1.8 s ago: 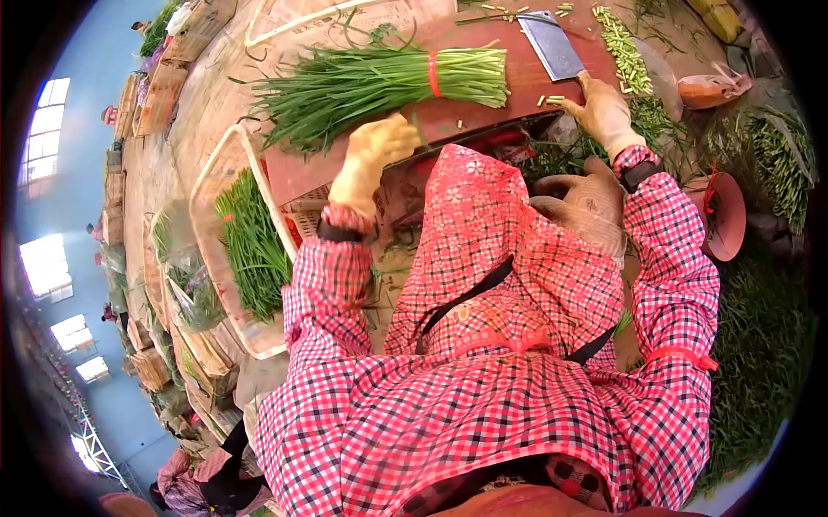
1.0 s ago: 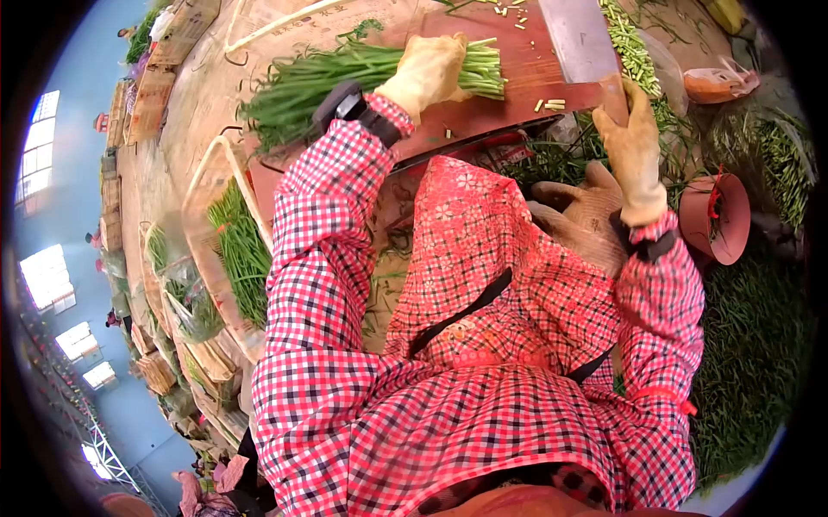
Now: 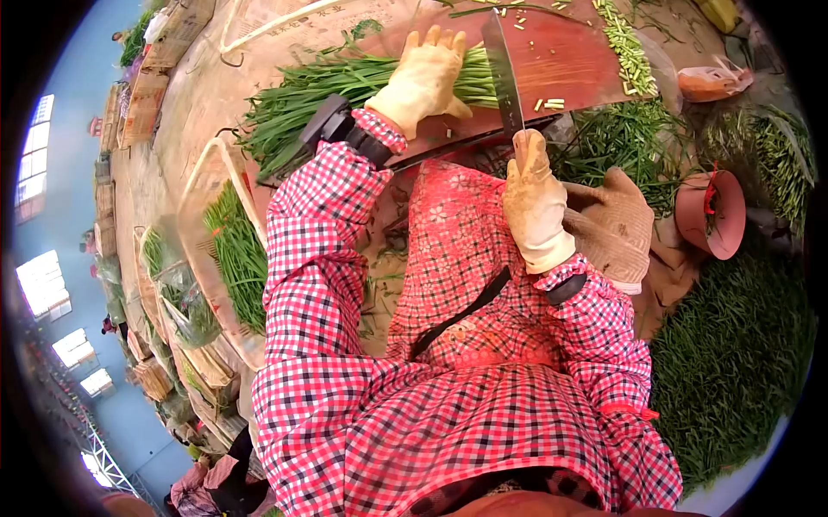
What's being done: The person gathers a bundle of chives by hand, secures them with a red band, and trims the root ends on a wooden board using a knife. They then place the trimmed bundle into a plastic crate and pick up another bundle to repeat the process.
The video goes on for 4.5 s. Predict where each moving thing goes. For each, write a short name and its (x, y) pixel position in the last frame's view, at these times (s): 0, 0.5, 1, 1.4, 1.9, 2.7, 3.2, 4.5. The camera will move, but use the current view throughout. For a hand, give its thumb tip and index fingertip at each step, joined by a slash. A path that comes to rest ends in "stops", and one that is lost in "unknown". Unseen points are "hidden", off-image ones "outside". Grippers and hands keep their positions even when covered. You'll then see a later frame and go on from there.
chive bundle with red band: (370, 88) (371, 93) (373, 89) (373, 88) (372, 87) (370, 90) (380, 92) (384, 124)
cleaver with wooden handle: (507, 88) (511, 86) (504, 71) (506, 70) (499, 48) (501, 70) (497, 73) (542, 76)
left hand: (461, 108)/(455, 30) (464, 104)/(459, 61) (464, 98)/(462, 77) (464, 102)/(462, 74) (466, 104)/(463, 76) (464, 104)/(459, 74) (467, 104)/(461, 75) (403, 145)/(399, 87)
right hand: (509, 167)/(524, 132) (516, 162)/(539, 125) (512, 147)/(531, 109) (512, 132)/(528, 109) (511, 100)/(515, 83) (502, 125)/(511, 104) (497, 136)/(510, 114) (553, 110)/(563, 90)

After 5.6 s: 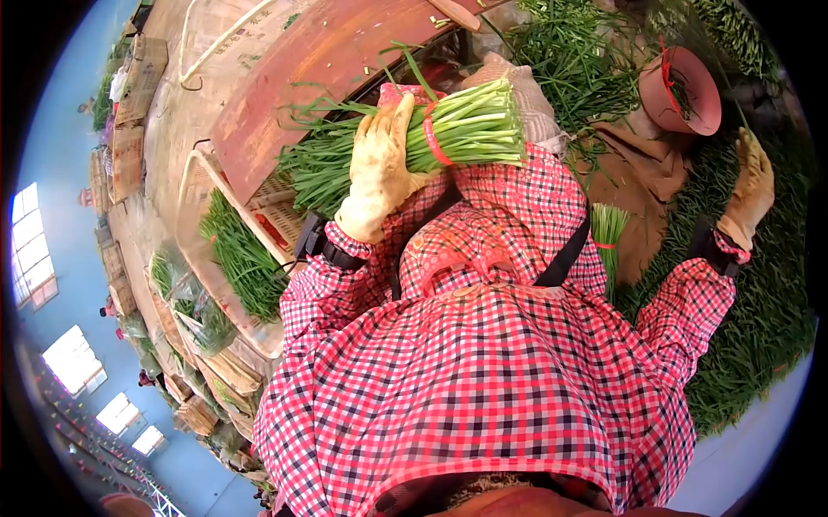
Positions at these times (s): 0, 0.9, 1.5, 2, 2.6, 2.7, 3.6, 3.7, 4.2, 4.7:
left hand: (434, 165)/(412, 97) (430, 161)/(415, 98) (419, 175)/(395, 100) (416, 169)/(395, 99) (429, 166)/(392, 102) (425, 161)/(394, 103) (415, 168)/(391, 117) (418, 173)/(392, 114) (430, 173)/(400, 111) (427, 171)/(405, 111)
right hand: (754, 143)/(748, 129) (482, 156)/(508, 118) (593, 100)/(589, 97) (503, 141)/(491, 130) (647, 121)/(651, 115) (605, 107)/(601, 94) (576, 80)/(560, 73) (565, 83)/(550, 71) (540, 95)/(533, 96) (766, 97)/(772, 87)

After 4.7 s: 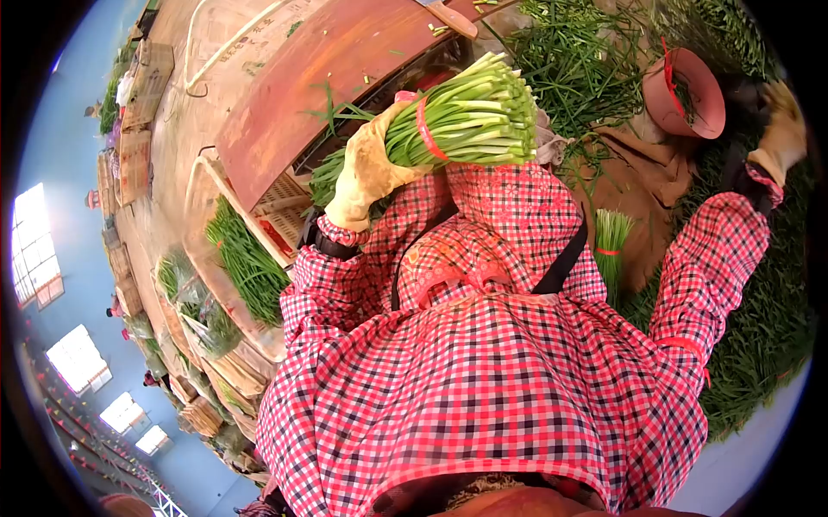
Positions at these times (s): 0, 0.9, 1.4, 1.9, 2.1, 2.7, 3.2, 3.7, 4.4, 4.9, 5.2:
chive bundle with red band: (420, 134) (421, 138) (422, 138) (426, 142) (427, 145) (428, 148) (426, 149) (426, 145) (429, 144) (421, 142) (430, 150)
left hand: (433, 165)/(408, 103) (438, 164)/(418, 103) (436, 166)/(413, 104) (437, 166)/(413, 108) (440, 167)/(414, 110) (442, 169)/(416, 114) (438, 172)/(415, 114) (438, 172)/(414, 111) (445, 172)/(403, 107) (427, 173)/(403, 112) (443, 173)/(418, 118)

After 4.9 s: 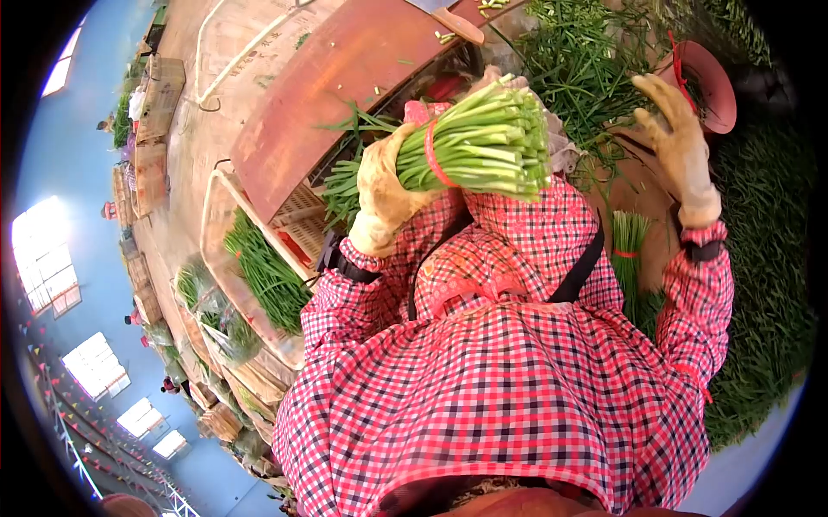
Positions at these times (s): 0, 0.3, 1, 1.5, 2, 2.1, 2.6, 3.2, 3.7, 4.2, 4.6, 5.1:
chive bundle with red band: (430, 155) (438, 163) (447, 158) (447, 161) (452, 151) (447, 149) (442, 145) (437, 133) (432, 135) (402, 130) (401, 129) (395, 139)
left hand: (438, 185)/(410, 126) (453, 185)/(425, 133) (454, 182)/(426, 131) (465, 192)/(419, 128) (461, 181)/(422, 115) (453, 178)/(427, 111) (461, 175)/(439, 112) (451, 168)/(417, 106) (452, 165)/(421, 104) (424, 168)/(393, 108) (425, 166)/(390, 108) (417, 180)/(381, 119)
right hand: (646, 101)/(632, 84) (546, 159)/(548, 126) (541, 152)/(545, 133) (570, 123)/(574, 114) (760, 99)/(762, 92) (743, 90)/(746, 80) (525, 166)/(542, 110) (618, 136)/(613, 119) (511, 95)/(508, 77) (579, 117)/(574, 90) (475, 130)/(463, 85) (542, 119)/(543, 102)

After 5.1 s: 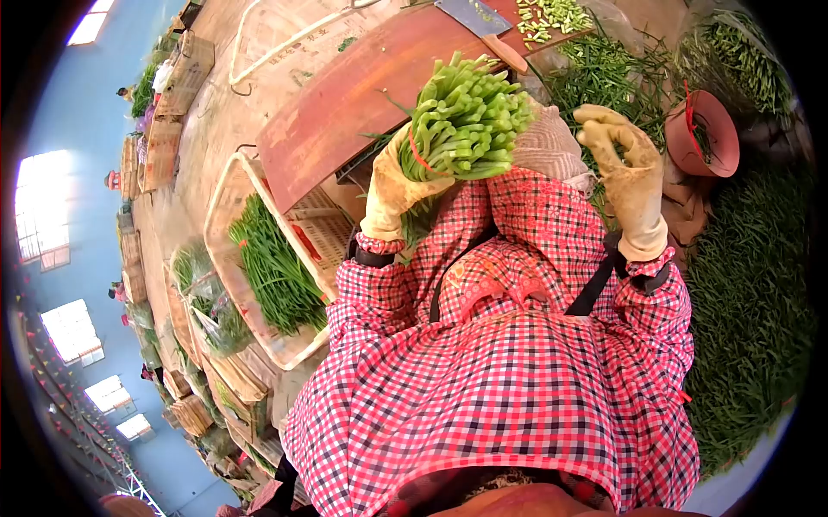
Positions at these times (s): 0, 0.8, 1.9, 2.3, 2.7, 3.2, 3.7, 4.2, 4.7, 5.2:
chive bundle with red band: (442, 140) (451, 148) (458, 154) (454, 151) (455, 155) (469, 153) (458, 151) (461, 155) (472, 159) (483, 165)
left hand: (458, 180)/(431, 119) (461, 187)/(437, 125) (464, 191)/(448, 133) (463, 190)/(445, 131) (466, 190)/(448, 130) (476, 189)/(462, 128) (468, 188)/(450, 127) (471, 188)/(453, 129) (479, 192)/(461, 132) (480, 221)/(456, 126)
right hand: (584, 135)/(585, 122) (582, 117)/(574, 103) (746, 83)/(738, 62) (635, 100)/(630, 79) (548, 138)/(543, 119) (574, 131)/(572, 129) unknown

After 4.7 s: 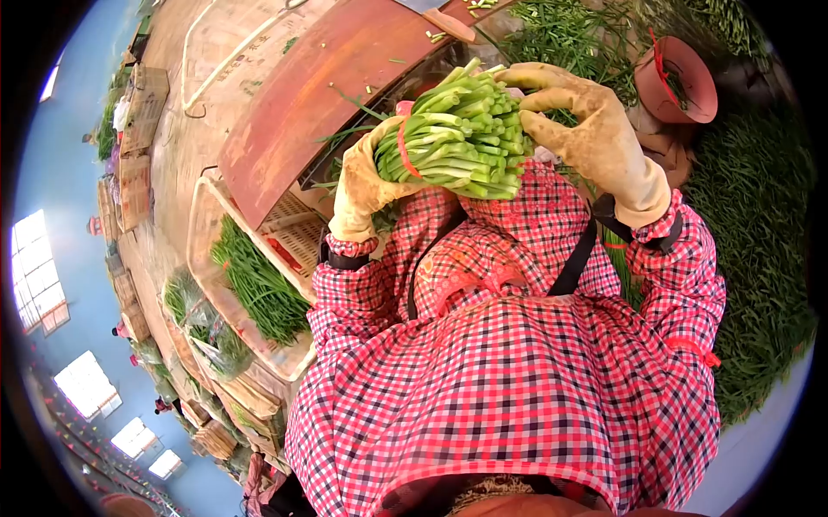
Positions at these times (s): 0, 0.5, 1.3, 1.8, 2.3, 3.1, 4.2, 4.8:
chive bundle with red band: (422, 147) (435, 152) (440, 132) (429, 126) (390, 133) (393, 139) (398, 147) (393, 155)
left hand: (434, 181)/(407, 121) (443, 208)/(398, 117) (450, 166)/(421, 102) (426, 164)/(406, 105) (390, 173)/(389, 108) (395, 185)/(379, 119) (392, 193)/(378, 122) (384, 187)/(372, 123)
right hand: (526, 112)/(515, 107) (559, 104)/(549, 102) (585, 114)/(579, 69) (611, 97)/(608, 84) (494, 68)/outside (465, 81)/(468, 34) unknown

